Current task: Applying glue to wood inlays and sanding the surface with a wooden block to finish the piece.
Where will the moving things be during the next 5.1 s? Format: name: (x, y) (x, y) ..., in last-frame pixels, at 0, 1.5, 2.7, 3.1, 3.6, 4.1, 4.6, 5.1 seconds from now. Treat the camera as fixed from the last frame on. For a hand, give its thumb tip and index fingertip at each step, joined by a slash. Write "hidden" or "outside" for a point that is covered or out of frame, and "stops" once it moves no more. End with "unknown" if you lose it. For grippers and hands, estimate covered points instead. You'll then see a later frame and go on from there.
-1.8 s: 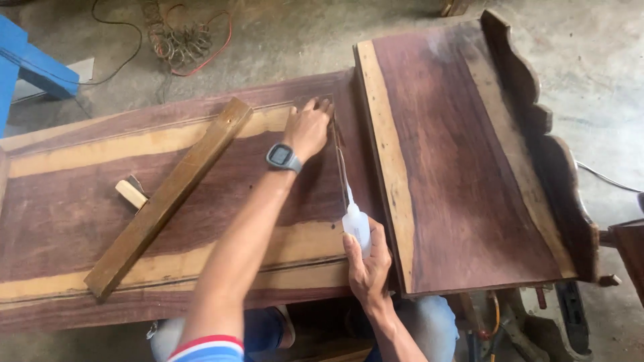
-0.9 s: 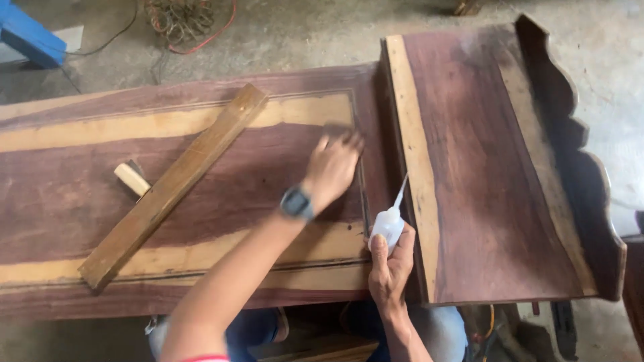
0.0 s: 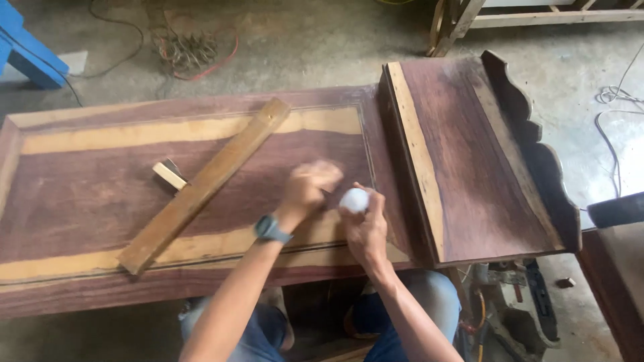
white plastic glue bottle with thin nozzle: (354, 201) (261, 164) stops
reddish-brown sandpaper square: (324, 179) (368, 148) (375, 146) (375, 152) (363, 165) (375, 146) (369, 145) (343, 166)
left hand: (329, 181)/(342, 178) (328, 190)/(332, 186) stops
right hand: (340, 208)/(360, 188) (358, 157)/(361, 146) (369, 161)/(364, 137) (369, 165)/(365, 146) (361, 175)/(362, 157) (364, 144)/(368, 138) (357, 145)/(362, 142) (346, 176)/(344, 157)

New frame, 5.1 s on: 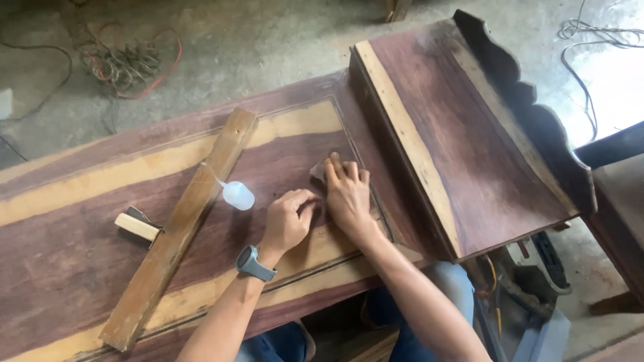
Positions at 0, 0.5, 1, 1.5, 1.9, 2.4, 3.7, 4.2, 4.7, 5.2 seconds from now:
reddish-brown sandpaper square: (328, 172) (341, 175) (323, 141) (323, 141) (318, 131) (315, 128) (314, 139) (309, 127) (318, 144) (312, 145)
left hand: (313, 203)/(319, 201) (325, 175)/(341, 157) (311, 148)/(324, 138) (336, 145)/(338, 130) (334, 139)/(335, 123) (333, 138)/(332, 130) (340, 148)/(337, 148) (333, 130)/(334, 126) (335, 150)/(343, 138) (329, 157)/(337, 145)
right hand: (333, 182)/(326, 162) (333, 217)/(337, 178) (354, 226)/(364, 188) (370, 224)/(373, 193) (367, 224)/(373, 192) (368, 224)/(373, 192) (358, 224)/(363, 194) stops

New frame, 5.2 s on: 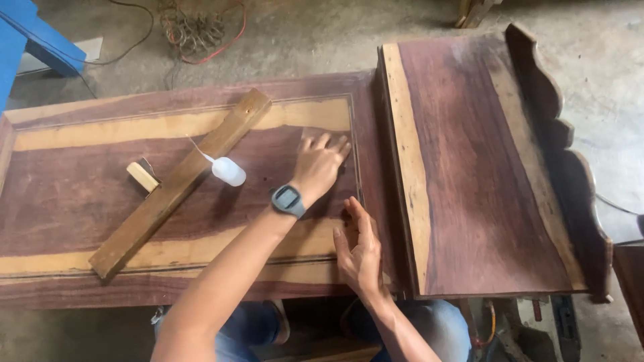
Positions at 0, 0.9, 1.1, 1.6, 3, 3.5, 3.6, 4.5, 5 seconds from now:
reddish-brown sandpaper square: (322, 141) (325, 141) (330, 118) (329, 123) (350, 77) (353, 73) (351, 84) (332, 114) (303, 179)
left hand: (335, 157)/(348, 147) (339, 153)/(352, 140) (341, 134)/(356, 120) (342, 139)/(356, 126) (352, 90)/(362, 95) (359, 81)/(362, 94) (364, 86)/(358, 113) (346, 123)/(358, 113) (323, 206)/(334, 187)
right hand: (336, 230)/(352, 199) (337, 232)/(353, 199) (339, 231)/(356, 198) (340, 232)/(357, 199) (342, 229)/(361, 200) (344, 226)/(361, 196) (344, 226)/(361, 197) (338, 230)/(356, 197) (278, 230)/(292, 193)

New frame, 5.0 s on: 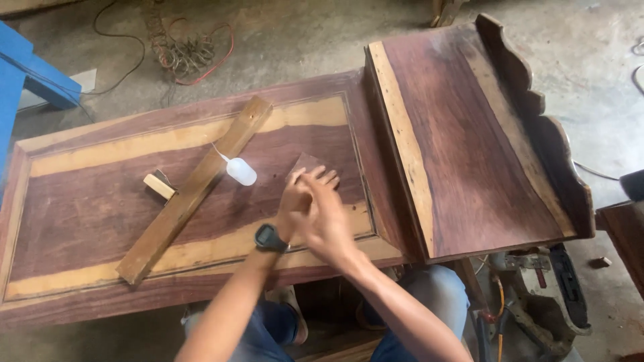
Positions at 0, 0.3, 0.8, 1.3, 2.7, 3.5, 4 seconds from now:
white plastic glue bottle with thin nozzle: (240, 171) (240, 171) (240, 168) (361, 171) (366, 169) stops
reddish-brown sandpaper square: (309, 170) (318, 174) (318, 175) (305, 147) stops
left hand: (330, 193)/(338, 174) (312, 177)/(317, 155) (320, 188)/(343, 177) (312, 162)/(329, 144) (303, 161)/(325, 144) stops
right hand: (293, 214)/(302, 178) (231, 188)/(288, 129) (239, 185)/(246, 166) (342, 172)/(368, 166) (357, 171)/(373, 160) stops

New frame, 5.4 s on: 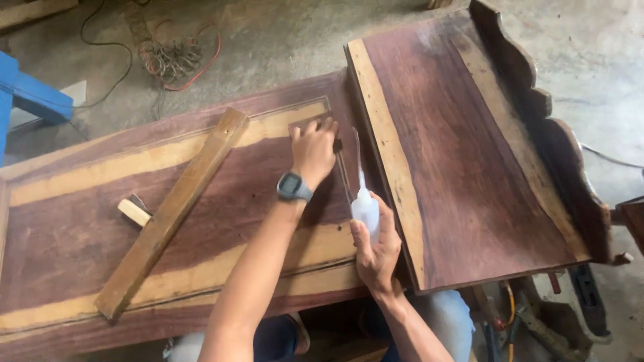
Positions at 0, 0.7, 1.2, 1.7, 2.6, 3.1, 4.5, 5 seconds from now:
white plastic glue bottle with thin nozzle: (365, 214) (376, 227) stops
reddish-brown sandpaper square: (314, 131) (312, 124) (309, 130) (304, 153) (306, 148) (307, 133) (309, 148) (310, 163)
left hand: (325, 144)/(336, 124) (317, 140)/(334, 130) (317, 146)/(333, 127) (309, 173)/(329, 156) (311, 171)/(328, 152) (318, 147)/(334, 129) (304, 169)/(335, 151) (316, 182)/(327, 171)
right hand: (354, 220)/(370, 195) (368, 238)/(378, 210) (368, 238)/(380, 208) (363, 241)/(376, 210) (366, 241)/(377, 212) (367, 241)/(377, 214) (370, 245)/(377, 215) (367, 236)/(381, 211)

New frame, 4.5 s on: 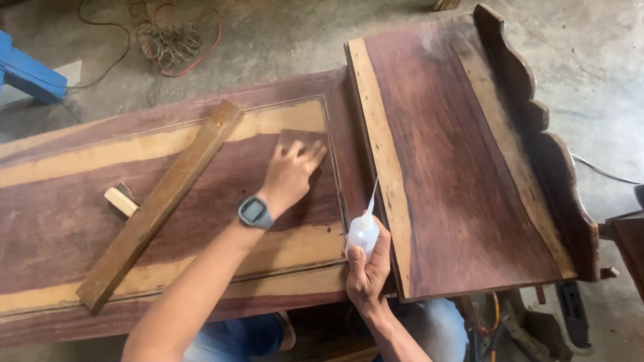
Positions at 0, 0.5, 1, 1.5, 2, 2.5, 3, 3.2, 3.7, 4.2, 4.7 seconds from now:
white plastic glue bottle with thin nozzle: (362, 235) (362, 232) (260, 201) (224, 194) (224, 194) (232, 183) stops
reddish-brown sandpaper square: (302, 146) (302, 161) (176, 215) (214, 246) (288, 230) (336, 147) (337, 136) (332, 123) stops
left hand: (295, 167)/(327, 150) (307, 181)/(319, 170) (162, 231)/(151, 211) (201, 248)/(192, 227) (287, 240)/(284, 219) (251, 193)/(227, 170) stops
right hand: (356, 248)/(365, 218) (354, 238)/(370, 214) (240, 214)/(263, 188) (229, 211)/(260, 168) (292, 239)/(301, 204) (328, 155)/(327, 132) (323, 141)/(322, 132) (320, 133)/(324, 116) (318, 137)/(324, 118) (321, 144)/(329, 114) (323, 147)/(324, 118)

